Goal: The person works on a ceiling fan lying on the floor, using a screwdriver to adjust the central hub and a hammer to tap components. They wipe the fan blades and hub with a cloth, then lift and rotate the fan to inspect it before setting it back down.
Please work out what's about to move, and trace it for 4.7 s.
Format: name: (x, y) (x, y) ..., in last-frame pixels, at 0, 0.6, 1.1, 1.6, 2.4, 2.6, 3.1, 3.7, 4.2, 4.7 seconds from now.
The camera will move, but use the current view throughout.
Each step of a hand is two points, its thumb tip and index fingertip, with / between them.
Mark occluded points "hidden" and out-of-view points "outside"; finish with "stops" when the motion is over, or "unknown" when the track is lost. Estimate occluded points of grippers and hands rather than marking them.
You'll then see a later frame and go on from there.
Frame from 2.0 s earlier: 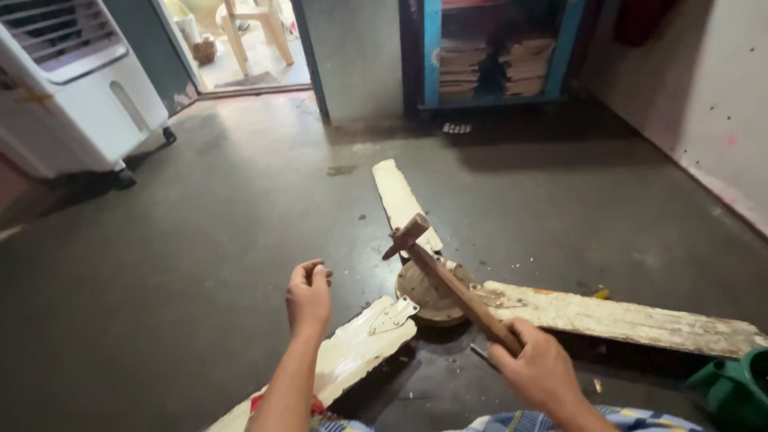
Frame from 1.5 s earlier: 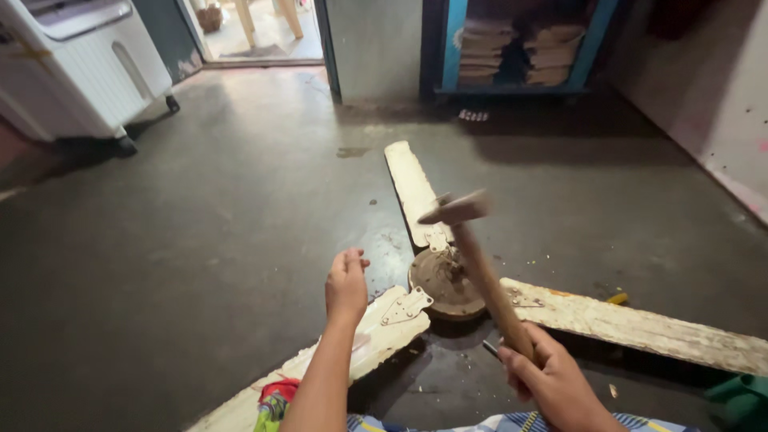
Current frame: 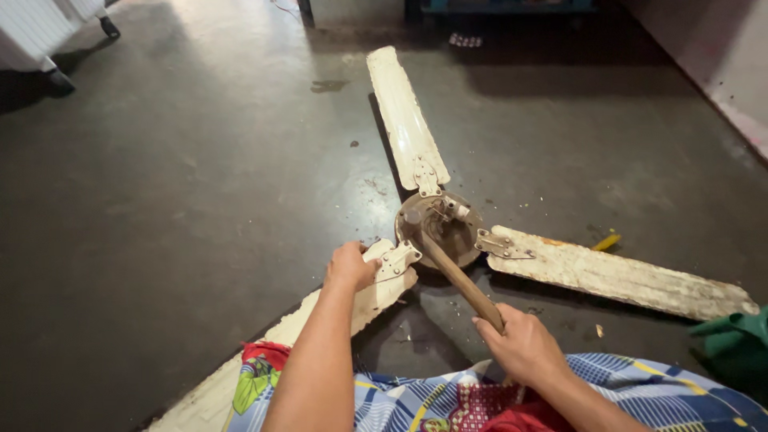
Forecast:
wooden-handled hammer: (454, 274) (454, 279) (450, 275) (453, 271) (481, 271) (478, 279) (480, 272) (476, 275) (471, 281) (466, 278)
right hand: (478, 321)/(489, 322) (475, 320)/(491, 328) (478, 320)/(492, 325) (477, 317)/(493, 325) (508, 318)/(518, 322) (505, 320)/(520, 329) (504, 316)/(517, 328) (500, 317)/(514, 329) (495, 322)/(509, 331) (493, 323)/(501, 324)

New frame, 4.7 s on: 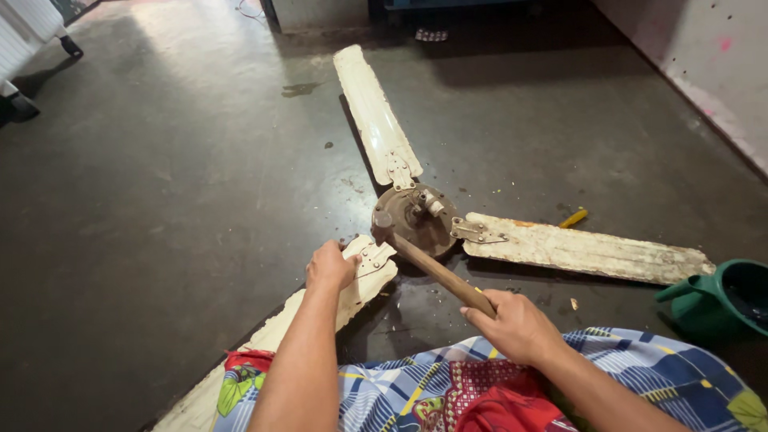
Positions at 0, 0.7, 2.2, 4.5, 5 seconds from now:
wooden-handled hammer: (437, 271) (521, 225) (496, 209) outside outside
cream three-blade ceiling fan: (415, 222) (417, 217) (427, 217) (470, 300) (470, 300)
left hand: (360, 258)/(340, 249) (357, 256)/(340, 247) (427, 248)/(392, 209) unknown
right hand: (466, 312)/(475, 313) (514, 247)/(510, 260) (495, 225)/(484, 243) outside outside

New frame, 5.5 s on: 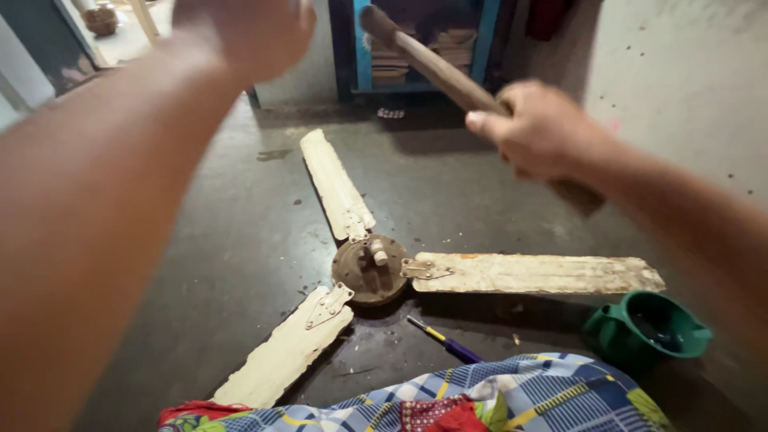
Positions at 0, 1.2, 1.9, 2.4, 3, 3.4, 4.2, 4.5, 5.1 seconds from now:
wooden-handled hammer: (466, 91) (427, 278) (424, 278) (420, 276) (412, 277) (419, 278) (392, 262) (395, 262) (484, 226)
right hand: (475, 128)/(492, 140) (427, 273)/(426, 293) (426, 269)/(421, 289) (421, 270)/(417, 290) (410, 272)/(414, 289) (419, 270)/(415, 290) (392, 255)/(396, 271) (394, 255)/(398, 272) (472, 228)/(476, 233)

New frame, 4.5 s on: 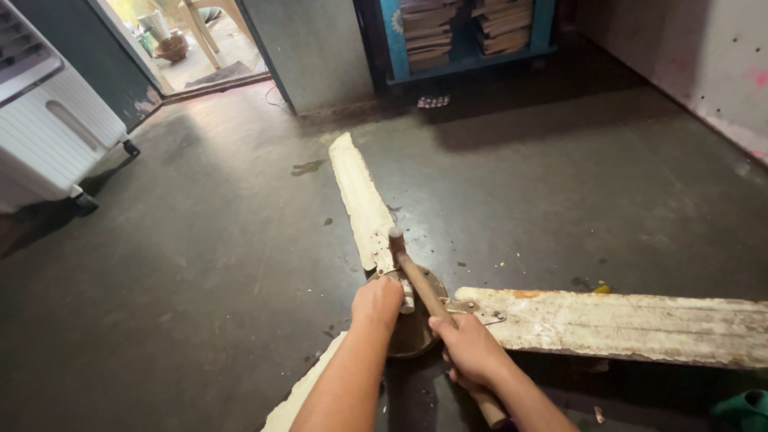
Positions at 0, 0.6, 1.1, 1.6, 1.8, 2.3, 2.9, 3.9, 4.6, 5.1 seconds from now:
wooden-handled hammer: (438, 310) (577, 265) outside stops
left hand: (387, 295)/(389, 298) (381, 282)/(388, 259) (396, 280)/(391, 251) (430, 300)/(436, 264) (463, 299)/(472, 258) (603, 312)/(630, 273) (762, 346)/outside outside outside outside
right hand: (432, 317)/(440, 340) (545, 271)/(550, 276) (578, 245)/(569, 236) (679, 285)/(674, 269) outside outside outside outside outside outside

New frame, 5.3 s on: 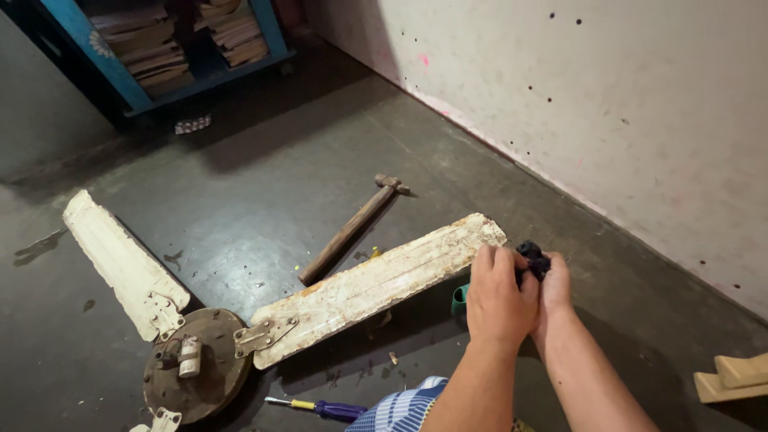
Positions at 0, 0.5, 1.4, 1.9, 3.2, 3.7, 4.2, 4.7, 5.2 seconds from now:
dark wet cloth: (532, 260) (529, 264) (520, 261) (517, 268) (508, 263) (526, 246) (503, 262) (485, 264) (443, 234)
left hand: (528, 274)/(518, 262) (520, 270)/(511, 259) (518, 266)/(507, 246) (486, 253)/(469, 234) (493, 260)/(488, 266) (520, 274)/(519, 258) (463, 256)/(464, 254) (472, 260)/(469, 261) (240, 353)/(243, 347)
right hand: (540, 249)/(525, 257) (545, 254)/(511, 249) (520, 248)/(506, 254) (513, 252)/(506, 251) (515, 233)/(513, 251) (525, 237)/(521, 229) (513, 222)/(510, 235) (503, 233)/(501, 245) (440, 218)/(454, 194)

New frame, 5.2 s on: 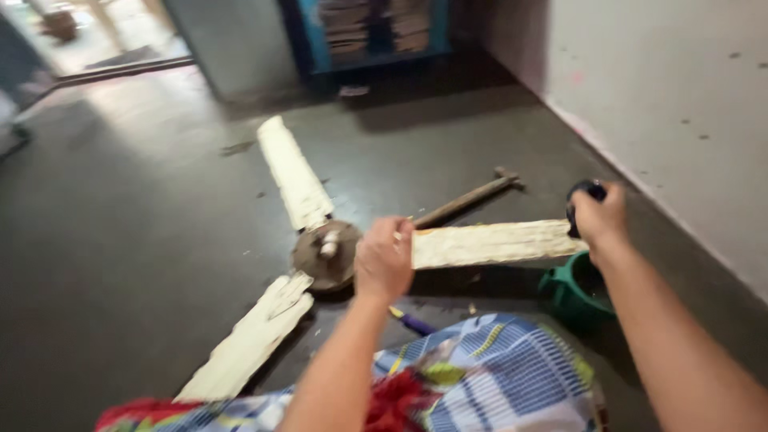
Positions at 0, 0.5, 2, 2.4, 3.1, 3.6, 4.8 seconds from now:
cream three-blade ceiling fan: (329, 253) (329, 253) (325, 246) (325, 245) (280, 253) stops
dark wet cloth: (583, 202) (419, 181) (360, 239) (482, 226) (345, 222) (462, 200) (482, 203)
left hand: (409, 226)/(407, 226) (146, 224)/(158, 227) (337, 227)/(320, 220) (338, 225)/(322, 220) (290, 233)/(269, 231) stops
right hand: (573, 199)/(590, 185) (418, 206)/(421, 169) (372, 259)/(355, 241) (481, 236)/(480, 221) (354, 243)/(345, 223) (452, 219)/(455, 205) (477, 218)/(479, 207)

